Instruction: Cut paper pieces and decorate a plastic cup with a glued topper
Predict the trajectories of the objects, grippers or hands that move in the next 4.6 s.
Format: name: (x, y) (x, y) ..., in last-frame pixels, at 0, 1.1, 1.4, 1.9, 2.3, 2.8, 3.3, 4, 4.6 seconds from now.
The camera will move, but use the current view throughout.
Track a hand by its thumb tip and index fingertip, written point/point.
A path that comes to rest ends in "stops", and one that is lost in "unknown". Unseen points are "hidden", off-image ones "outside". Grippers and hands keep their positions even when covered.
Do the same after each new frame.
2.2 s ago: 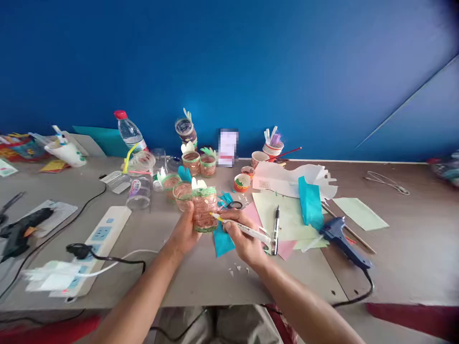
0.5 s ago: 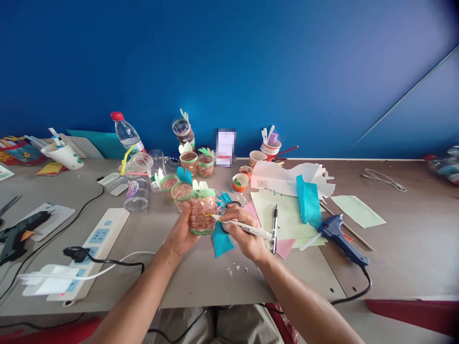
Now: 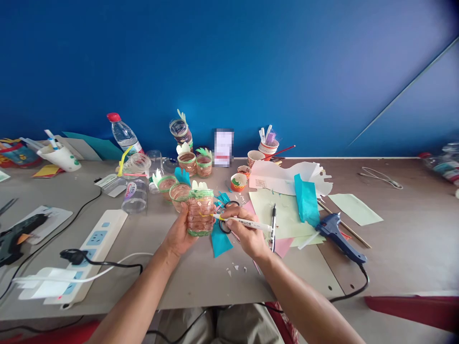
twine-wrapped plastic cup with pale leaf topper: (201, 213) (200, 213) (202, 213) (206, 222) (209, 227) (209, 214) (220, 195) (212, 172) (208, 150)
white marker with yellow tip: (242, 222) (248, 212) (247, 211) (245, 213) (243, 213) (249, 214) (256, 194) (226, 168) (226, 144)
left hand: (187, 198)/(207, 200) (186, 199)/(207, 199) (185, 199)/(205, 199) (187, 201)/(211, 208) (188, 201)/(215, 210) (186, 200)/(205, 196) (184, 200)/(202, 201) (182, 201)/(203, 203) (185, 200)/(205, 206)
right hand: (228, 220)/(221, 220) (236, 209)/(231, 199) (236, 202)/(232, 193) (231, 209)/(229, 198) (230, 210)/(228, 203) (235, 209)/(233, 204) (244, 192)/(238, 181) (223, 172)/(215, 160) (221, 147)/(214, 138)

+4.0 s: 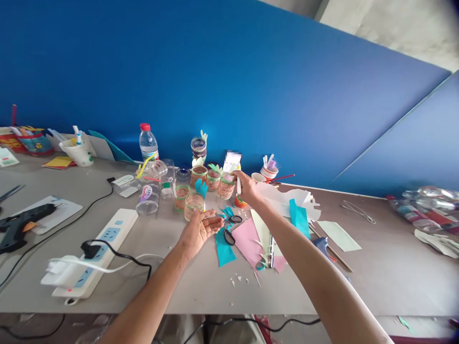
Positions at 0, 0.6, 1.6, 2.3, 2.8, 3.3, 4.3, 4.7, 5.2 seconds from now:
twine-wrapped plastic cup with pale leaf topper: (227, 185) (228, 167) (217, 165) stops
twine-wrapped plastic cup with blue leaf topper: (194, 206) (194, 206) (194, 206) (194, 206) (194, 206) (193, 207) (223, 195) (217, 197) (219, 197)
white marker with yellow tip: (239, 183) (243, 164) (227, 160) (226, 162) (235, 195) (207, 212) (245, 197) (231, 200) (232, 202)
left hand: (197, 208)/(215, 212) (200, 207)/(217, 214) (200, 208)/(218, 215) (202, 208)/(219, 214) (219, 219)/(225, 219) (227, 254)/(238, 250) (193, 203)/(195, 204) (197, 207)/(196, 207) (210, 217)/(211, 214)
right hand: (235, 187)/(230, 176) (238, 166)/(234, 158) (225, 162)/(218, 153) (224, 167)/(217, 152) (228, 193)/(221, 182) (206, 212)/(192, 205) (238, 197)/(232, 188) (226, 202)/(218, 190) (227, 202)/(220, 190)

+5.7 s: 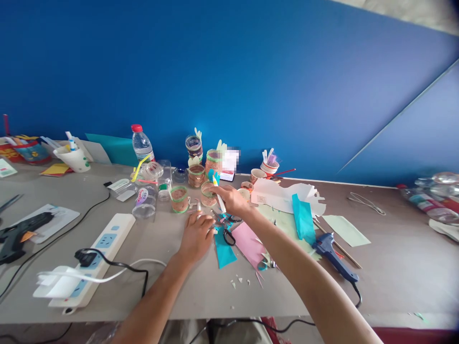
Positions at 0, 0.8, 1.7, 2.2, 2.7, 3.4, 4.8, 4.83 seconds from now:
white marker with yellow tip: (219, 199) (236, 197) (244, 223) (234, 237) (231, 238) (231, 240) (204, 228) (204, 228)
small white marker cap: hidden hidden (201, 212) (204, 216) (207, 215) (210, 217) (205, 210) (205, 210)
left hand: (214, 228)/(219, 224) (209, 222)/(212, 221) (204, 212)/(203, 207) (204, 212)/(203, 209) (208, 214)/(209, 211) (211, 218)/(212, 212) (199, 214)/(203, 212) (201, 215)/(205, 212)
right hand: (216, 199)/(206, 191) (228, 193)/(224, 178) (237, 221)/(228, 217) (226, 238)/(217, 228) (223, 237)/(215, 224) (222, 235)/(213, 225) (253, 217)/(245, 204) (259, 217)/(251, 207)

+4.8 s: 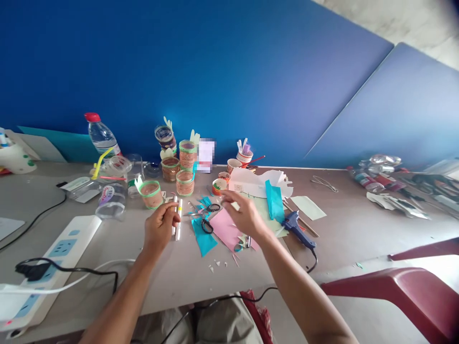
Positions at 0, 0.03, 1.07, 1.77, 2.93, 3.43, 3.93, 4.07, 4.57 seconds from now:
white marker with yellow tip: (179, 221) (178, 221) (177, 208) stops
black-handled scissors: (204, 216) (204, 216) (204, 216) (206, 222) (189, 227) (182, 230) (187, 237) (189, 238) (176, 234)
cut white paper sheet with QR code: (260, 183) (260, 183) (260, 183) (260, 183) hidden (296, 190) (260, 212) (260, 209) (241, 188)
left hand: (173, 207)/(178, 205) (175, 208)/(180, 205) (198, 233)/(210, 230) (202, 231)/(209, 225) (198, 219)/(205, 225) (193, 217)/(200, 222) (200, 240)/(212, 235) (207, 243)/(209, 238) (196, 226)/(197, 234)
right hand: (226, 204)/(219, 193) (232, 204)/(225, 196) (212, 243)/(204, 243) (217, 213)/(212, 211) unknown

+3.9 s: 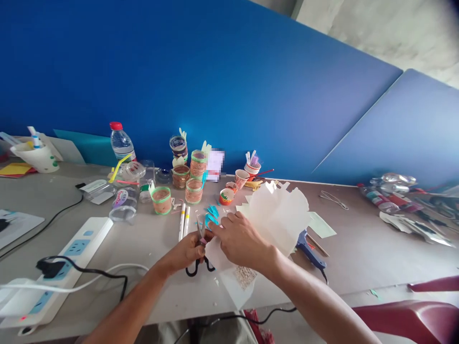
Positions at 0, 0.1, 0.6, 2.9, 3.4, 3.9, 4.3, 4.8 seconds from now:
black-handled scissors: (201, 247) (201, 247) (189, 242) hidden (273, 211) (252, 216) (261, 211) (267, 208)
cut white paper sheet with QR code: (269, 226) (269, 222) (250, 201) (243, 211) (243, 197) (234, 194) (231, 198) (237, 197)
left hand: (209, 250)/(219, 245) (215, 253)/(216, 248) (205, 235)/(204, 243) (203, 236)/(212, 225) (192, 219)/(199, 211) unknown
right hand: (223, 238)/(215, 230) (221, 237)/(212, 229) (279, 222)/(277, 213) unknown

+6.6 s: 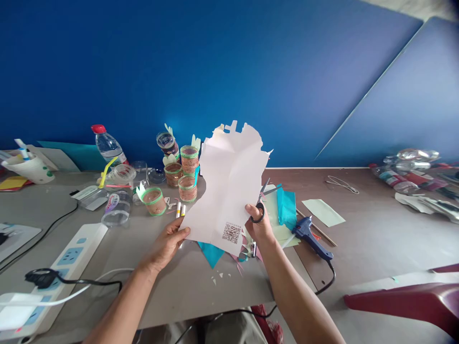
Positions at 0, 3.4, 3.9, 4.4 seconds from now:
black-handled scissors: (259, 206) hidden hidden (335, 217)
cut white paper sheet with QR code: (229, 189) (268, 251) (252, 220) (256, 222)
left hand: (192, 227)/(198, 217) (208, 258)/(219, 256) (205, 242)/(211, 236) (204, 238)/(210, 230)

